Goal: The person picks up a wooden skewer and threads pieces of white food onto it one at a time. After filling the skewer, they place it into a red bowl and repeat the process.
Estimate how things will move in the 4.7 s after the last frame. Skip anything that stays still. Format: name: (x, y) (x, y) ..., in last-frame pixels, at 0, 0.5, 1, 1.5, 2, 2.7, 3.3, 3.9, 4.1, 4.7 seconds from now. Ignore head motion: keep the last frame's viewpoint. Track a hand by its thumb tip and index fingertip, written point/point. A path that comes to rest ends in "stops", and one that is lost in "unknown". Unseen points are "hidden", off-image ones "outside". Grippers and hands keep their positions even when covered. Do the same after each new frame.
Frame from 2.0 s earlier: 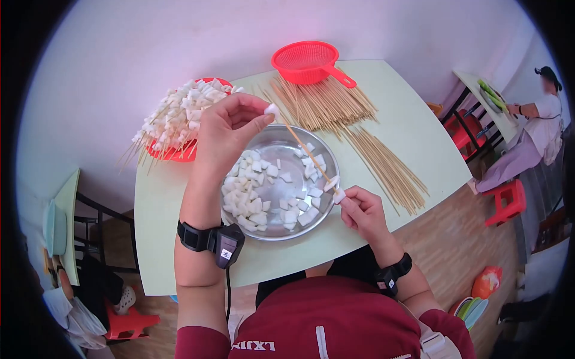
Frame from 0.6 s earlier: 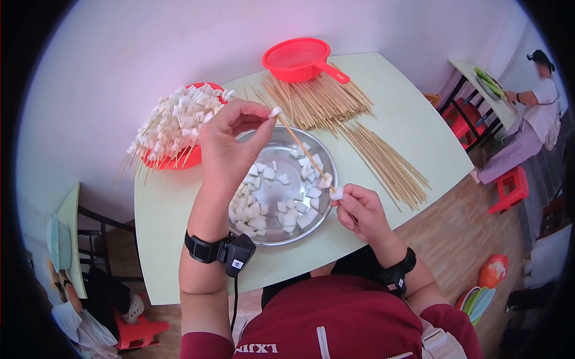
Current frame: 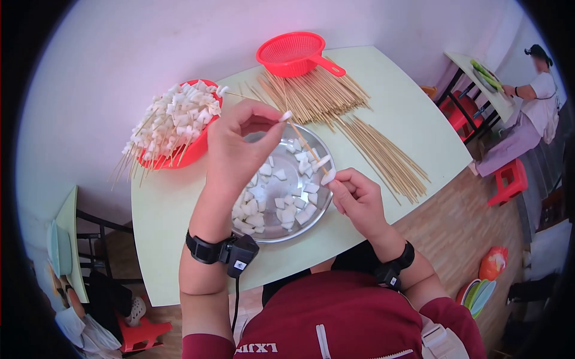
wooden skewer: (311, 151) (322, 155) (349, 148) (345, 155) (318, 159) (309, 157) stops
white food piece: (286, 117) (313, 137) (344, 137) (344, 152) (328, 174) (320, 169) (322, 168) (322, 165) (319, 161) (321, 166)
white food piece: hidden hidden hidden hidden (262, 117) (269, 109) (272, 104) stops
left hand: (281, 124)/(276, 115) (309, 143)/(304, 138) (299, 169)/(300, 158) (296, 197)/(303, 190) (263, 123)/(262, 113) (264, 118)/(261, 107) (267, 114)/(266, 102) (264, 115)/(268, 107) (264, 115)/(269, 108) (268, 114)/(267, 103)
right hand: (336, 180)/(326, 185) (337, 173)/(326, 180) (361, 172)/(351, 178) (363, 182)/(354, 188) (351, 199)/(345, 203) (345, 198)/(336, 202) (348, 197)/(336, 204) (348, 195)/(341, 196) (343, 194)/(338, 194) (340, 199)/(336, 196)

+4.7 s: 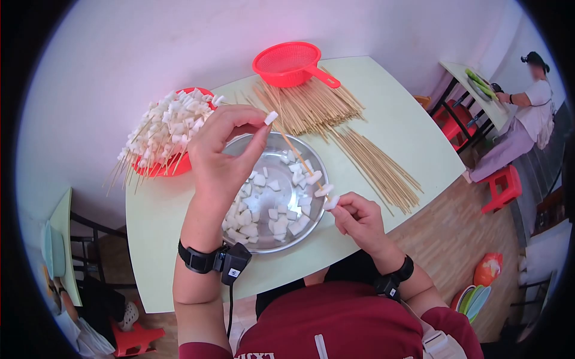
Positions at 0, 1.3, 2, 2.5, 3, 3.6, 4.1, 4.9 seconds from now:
wooden skewer: (306, 169) (298, 157) (299, 153) (303, 154) (349, 158) (341, 170) (314, 175) (317, 173)
white food piece: (314, 178) (298, 158) (297, 148) (300, 148) (350, 158) (343, 171) (326, 189) (327, 187)
white food piece: (270, 118) (269, 121) (281, 128) (289, 134) (345, 147) (335, 159) (315, 179) (318, 176)
white food piece: hidden hidden hidden hidden hidden (296, 163) (273, 129) (284, 133)
left hand: (264, 128)/(263, 117) (263, 133)/(264, 123) (274, 138)/(273, 128) (281, 142)/(280, 133) (300, 202)/(307, 193) (292, 174)/(296, 164) (271, 134)/(267, 124) (282, 141)/(278, 129)
right hand: (333, 210)/(329, 207) (325, 190)/(314, 194) (328, 179)/(312, 192) (327, 180)/(313, 191) (367, 188)/(356, 196) (359, 199)/(348, 206) (348, 212)/(339, 218) (348, 211)/(339, 216)

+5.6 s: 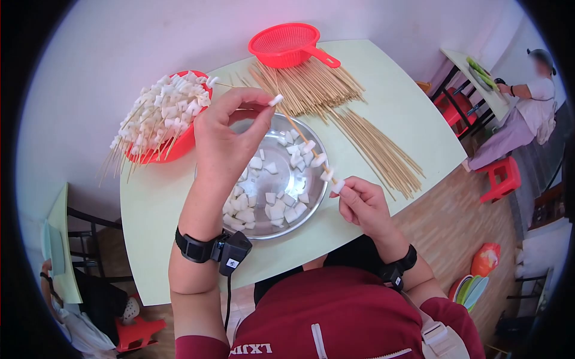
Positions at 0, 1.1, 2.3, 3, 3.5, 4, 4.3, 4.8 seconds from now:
wooden skewer: (309, 146) (303, 141) (344, 137) (323, 156) (296, 174) stops
white food piece: (319, 160) (306, 143) (345, 135) (330, 164) (310, 183) stops
white food piece: (308, 146) (294, 129) (336, 122) (320, 151) (296, 175) (299, 172) stops
white food piece: (276, 101) (280, 105) (330, 109) (312, 138) (286, 163) stops
white food piece: hidden hidden hidden (280, 167) (257, 133) stops
left hand: (268, 109)/(268, 98) (272, 113)/(273, 102) (275, 165)/(279, 148) (273, 176)/(275, 170) (252, 142)/(248, 132) (254, 144)/(248, 136) stops
right hand: (343, 189)/(332, 195) (332, 175)/(318, 185) (361, 168)/(348, 178) (354, 192)/(344, 199) (341, 204)/(333, 209) stops

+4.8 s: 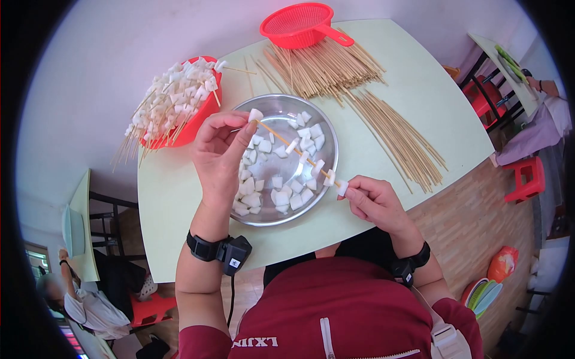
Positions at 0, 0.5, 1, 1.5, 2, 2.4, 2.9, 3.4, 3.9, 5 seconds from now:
wooden skewer: (303, 157) (303, 158) (284, 155) (287, 156) (284, 153) (284, 154) (289, 153) (284, 156) (290, 154) (285, 144)
white food piece: (318, 167) (317, 169) (298, 169) (300, 169) (297, 165) (296, 167) (297, 166) (298, 165) (299, 164) (296, 153)
white food piece: (304, 157) (304, 158) (285, 155) (288, 156) (284, 152) (284, 154) (286, 152) (288, 151) (289, 150) (283, 140)
white food piece: (292, 146) (292, 147) (273, 142) (276, 144) (272, 140) (274, 142) (275, 141) (277, 140) (278, 139) (270, 130)
white food piece: (255, 116) (254, 118) (239, 112) (241, 111) (243, 112) (249, 115) (253, 116) (252, 115) (252, 115) (258, 120)
left hand: (251, 129)/(241, 122) (252, 130)/(244, 127) (239, 126)/(227, 122) (242, 124)/(232, 114) (243, 124)/(234, 116) (248, 126)/(241, 118) (249, 130)/(244, 121) (250, 126)/(244, 120) (251, 127)/(246, 117) (257, 133)/(252, 122)
right hand: (349, 193)/(341, 198) (349, 193)/(341, 200) (332, 193)/(321, 205) (332, 195)/(321, 205) (329, 191)/(319, 197) (327, 192)/(315, 202) (326, 194)/(317, 202) (321, 200)/(316, 203) (323, 196)/(312, 204) (324, 185)/(311, 194)

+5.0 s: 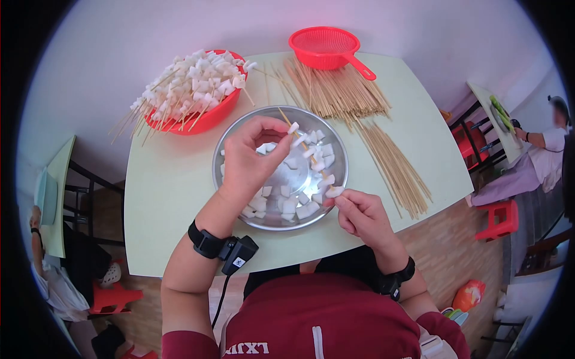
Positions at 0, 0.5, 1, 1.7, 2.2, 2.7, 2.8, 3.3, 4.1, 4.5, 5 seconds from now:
wooden skewer: (311, 156) (352, 157) (349, 165) (323, 174) (325, 173) (325, 173) (325, 173) (314, 170) (316, 169) (316, 169) (344, 156)
white food piece: (319, 166) (357, 165) (353, 173) (335, 190) (335, 187) (335, 188) (336, 188) (332, 185) (325, 179) (323, 179) (348, 167)
white food piece: (309, 153) (350, 152) (347, 159) (327, 178) (327, 175) (327, 176) (328, 176) (324, 172) (316, 165) (314, 166) (342, 152)
white food piece: (299, 141) (343, 139) (341, 146) (317, 167) (317, 165) (317, 165) (318, 166) (313, 162) (306, 155) (305, 154) (333, 140)
white food piece: (293, 128) (341, 128) (337, 134) (311, 155) (311, 153) (311, 153) (311, 154) (307, 150) (300, 144) (299, 142) (330, 127)
white food piece: hidden hidden hidden (290, 136) (296, 134) (295, 133) (295, 133) (286, 124) (294, 126) (296, 128) (325, 117)
left hand: (289, 140)/(286, 129) (289, 199)/(293, 188) (285, 208)/(287, 198) (284, 141)/(280, 131) (290, 143)/(286, 131) (289, 141)/(284, 128) (290, 141)/(284, 129) (279, 136)/(273, 124) (285, 138)/(282, 128) (286, 139)/(283, 129) (284, 151)/(285, 137)
right hand: (341, 199)/(326, 205) (368, 196)/(354, 201) (363, 204)/(351, 207) (353, 218)/(341, 221) (353, 215)/(342, 220) (353, 216)/(343, 220) (353, 215)/(343, 221) (348, 214)/(335, 216) (343, 211)/(329, 215) (342, 211)/(327, 212) (361, 199)/(346, 203)

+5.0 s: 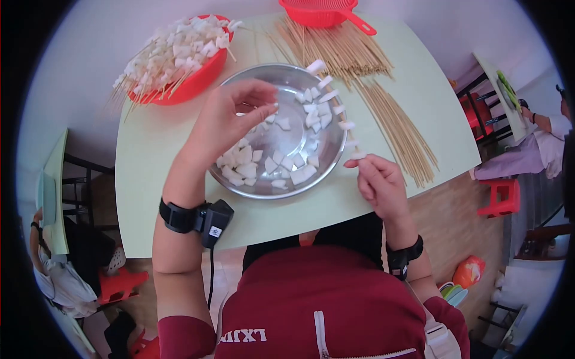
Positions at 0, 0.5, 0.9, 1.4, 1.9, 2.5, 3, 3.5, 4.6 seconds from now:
wooden skewer: (341, 114) (342, 120) (339, 120) (327, 68) (223, 6) (223, 30) stops
white food piece: (347, 126) (351, 135) (343, 127) (310, 35) hidden hidden hidden hidden hidden
white food piece: (339, 109) (343, 119) (334, 113) (298, 21) hidden hidden hidden hidden hidden
white food piece: (329, 96) (335, 106) (327, 99) (285, 12) hidden hidden hidden hidden hidden
white food piece: (324, 82) (329, 93) (312, 58) (279, 3) hidden hidden hidden hidden hidden
white food piece: (315, 66) (319, 78) (313, 84) outside outside (195, 3) (196, 5) hidden hidden
white food piece: hidden hidden (275, 113) (254, 126) (249, 140) (256, 142) (258, 142) (261, 140) (264, 141)
left hand: (271, 109)/(272, 94) (275, 164)/(280, 153) (271, 121)/(274, 112) (249, 133)/(251, 124) (250, 148)/(250, 140) (252, 150)/(256, 141) stops
right hand: (362, 162)/(345, 167) (365, 168)/(351, 173) (364, 174)/(350, 176) (346, 86)/(319, 88) (220, 10)/(220, 19) (227, 30)/(240, 42) (267, 15)/(267, 21) (427, 133)/(424, 130) (439, 111)/(436, 96)

